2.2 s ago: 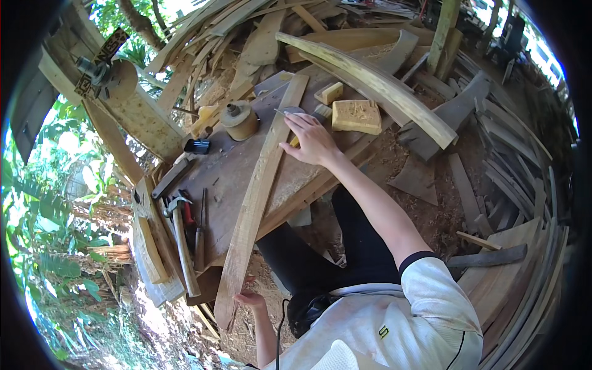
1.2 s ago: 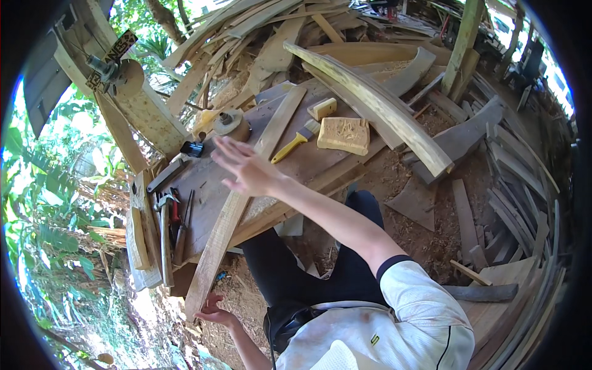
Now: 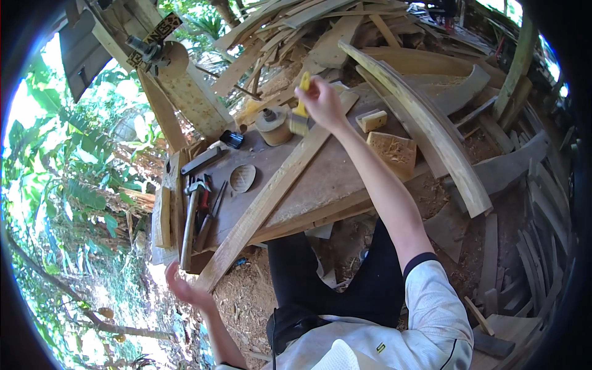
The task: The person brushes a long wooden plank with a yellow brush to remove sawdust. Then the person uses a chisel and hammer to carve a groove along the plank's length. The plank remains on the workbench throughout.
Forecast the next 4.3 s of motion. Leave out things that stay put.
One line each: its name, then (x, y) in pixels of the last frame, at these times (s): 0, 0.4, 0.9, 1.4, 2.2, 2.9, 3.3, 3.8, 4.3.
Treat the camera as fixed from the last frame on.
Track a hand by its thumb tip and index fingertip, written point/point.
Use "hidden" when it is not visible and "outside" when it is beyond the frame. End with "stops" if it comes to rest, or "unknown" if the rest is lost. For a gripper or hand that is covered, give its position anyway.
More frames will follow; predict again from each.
yellow-handled brush: (301, 105) (317, 76) (313, 83) (318, 76) (348, 80) (349, 82) (354, 71) (348, 77) (307, 104)
left hand: (181, 275)/(172, 262) (300, 184)/(296, 167) (317, 176)/(317, 152) (318, 173)/(315, 151) (317, 174)/(315, 151) (239, 265)/(268, 267) (192, 288)/(205, 284) (200, 287)/(214, 288) (193, 299)/(206, 291)
right hand: (296, 87)/(301, 90) (315, 75)/(319, 80) (312, 81)/(316, 80) (319, 54)/(329, 61) (350, 63)/(357, 67) (357, 58)/(362, 62) (356, 57)/(361, 58) (345, 62)/(352, 64) (296, 92)/(300, 89)

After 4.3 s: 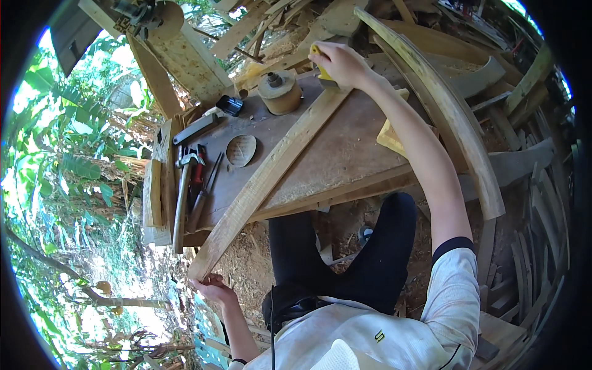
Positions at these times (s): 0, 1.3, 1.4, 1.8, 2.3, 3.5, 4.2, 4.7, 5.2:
long wooden plank: (268, 174) (263, 180) (264, 179) (262, 181) (260, 183) (257, 186) (257, 186) stops
yellow-handled brush: (324, 70) (300, 106) (294, 115) (269, 158) (262, 169) (204, 265) (201, 261) (309, 121) hidden
left hand: (188, 280)/(200, 271) (188, 280)/(198, 268) (188, 280)/(198, 268) (188, 283)/(198, 269) (181, 287)/(185, 273) (184, 280)/(190, 266) (184, 278)/(191, 267) (183, 285)/(188, 275) (183, 280)/(190, 269)
right hand: (311, 56)/(315, 53) (290, 119)/(296, 116) (282, 138)/(289, 134) (268, 154)/(268, 151) (258, 172)/(260, 167) (213, 279)/(208, 274) (206, 269)/(204, 262) (305, 126)/(308, 120) (216, 273)/(211, 267)

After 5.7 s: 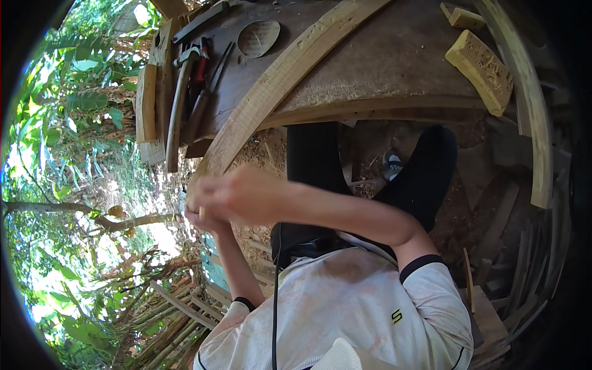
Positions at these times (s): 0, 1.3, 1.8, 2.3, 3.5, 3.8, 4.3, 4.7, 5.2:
long wooden plank: (278, 79) (287, 72) (286, 73) (288, 71) (296, 60) (286, 76) (277, 86) (285, 81) (288, 76)
yellow-handled brush: hidden outside outside outside (229, 108) (204, 183) (193, 221) (225, 131) (344, 7)
left hand: (196, 201)/(197, 189) (163, 215)/(170, 208) (169, 215)/(175, 207) (179, 208)/(187, 203) (183, 213)/(201, 203) (183, 213)/(197, 204) (186, 213)/(195, 194) (185, 213)/(199, 200) (186, 208)/(199, 206)
right hand: (213, 212)/(203, 206) outside outside outside (229, 131)/(232, 119) (209, 180)/(204, 164) (200, 221)/(191, 213) (234, 136)/(233, 127) outside

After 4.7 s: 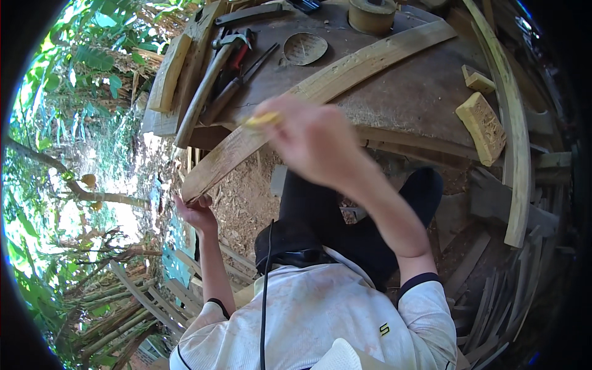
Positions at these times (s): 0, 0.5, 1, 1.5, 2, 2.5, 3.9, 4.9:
long wooden plank: (305, 95) (308, 92) (313, 87) (318, 87) (297, 95) (306, 99) (332, 83) (290, 122)
yellow-handled brush: (261, 121) (390, 48) (449, 17) (472, 26) (456, 14) (395, 32) (268, 118) (284, 113)
left hand: (173, 197)/(190, 188) (175, 192)/(188, 194) (168, 192)/(179, 196) (169, 203)/(159, 191) (169, 219)/(166, 211) (174, 205)/(191, 212) (180, 199)/(206, 188) (191, 213)/(220, 196)
right hand: (269, 128)/(268, 119) (413, 33)/(412, 35) outside/(446, 3) (464, 9)/(468, 15) (476, 9)/(473, 13) (425, 3)/(416, 6) (271, 115)/(279, 106) (290, 106)/(290, 101)

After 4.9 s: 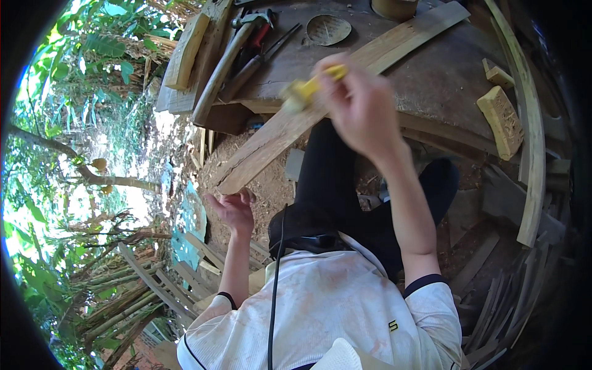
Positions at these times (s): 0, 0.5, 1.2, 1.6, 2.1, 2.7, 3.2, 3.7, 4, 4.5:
long wooden plank: (310, 104) (328, 86) (343, 81) (339, 81) (333, 84) (345, 82) (340, 85) (341, 85) (344, 86) (338, 88)
yellow-handled brush: (310, 88) (394, 40) (467, 14) (474, 13) (432, 18) outside outside outside outside (405, 12)
left hand: (205, 193)/(235, 176) (210, 183)/(220, 201) (197, 179)/(207, 191) (196, 178)/(207, 190) (199, 179)/(211, 189) (206, 181)/(215, 193) stops
right hand: (317, 81)/(317, 77) (424, 17)/(423, 22) (485, 1)/(485, 7) (479, 1)/(481, 6) (445, 1)/(443, 1) outside outside outside outside outside

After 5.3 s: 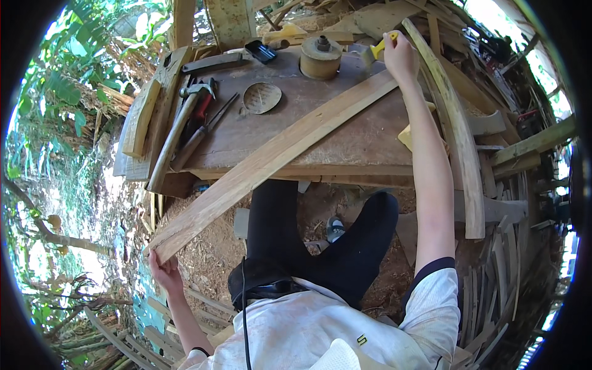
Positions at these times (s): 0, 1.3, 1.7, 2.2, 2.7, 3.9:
yellow-handled brush: (378, 48) (362, 58) (405, 59) (403, 59) hidden (351, 44)
right hand: (380, 36)/(383, 41) (381, 39)/(383, 45) (416, 46)/(418, 50) (418, 50)/(417, 53) (423, 53)/(427, 54) (370, 34)/(369, 36)

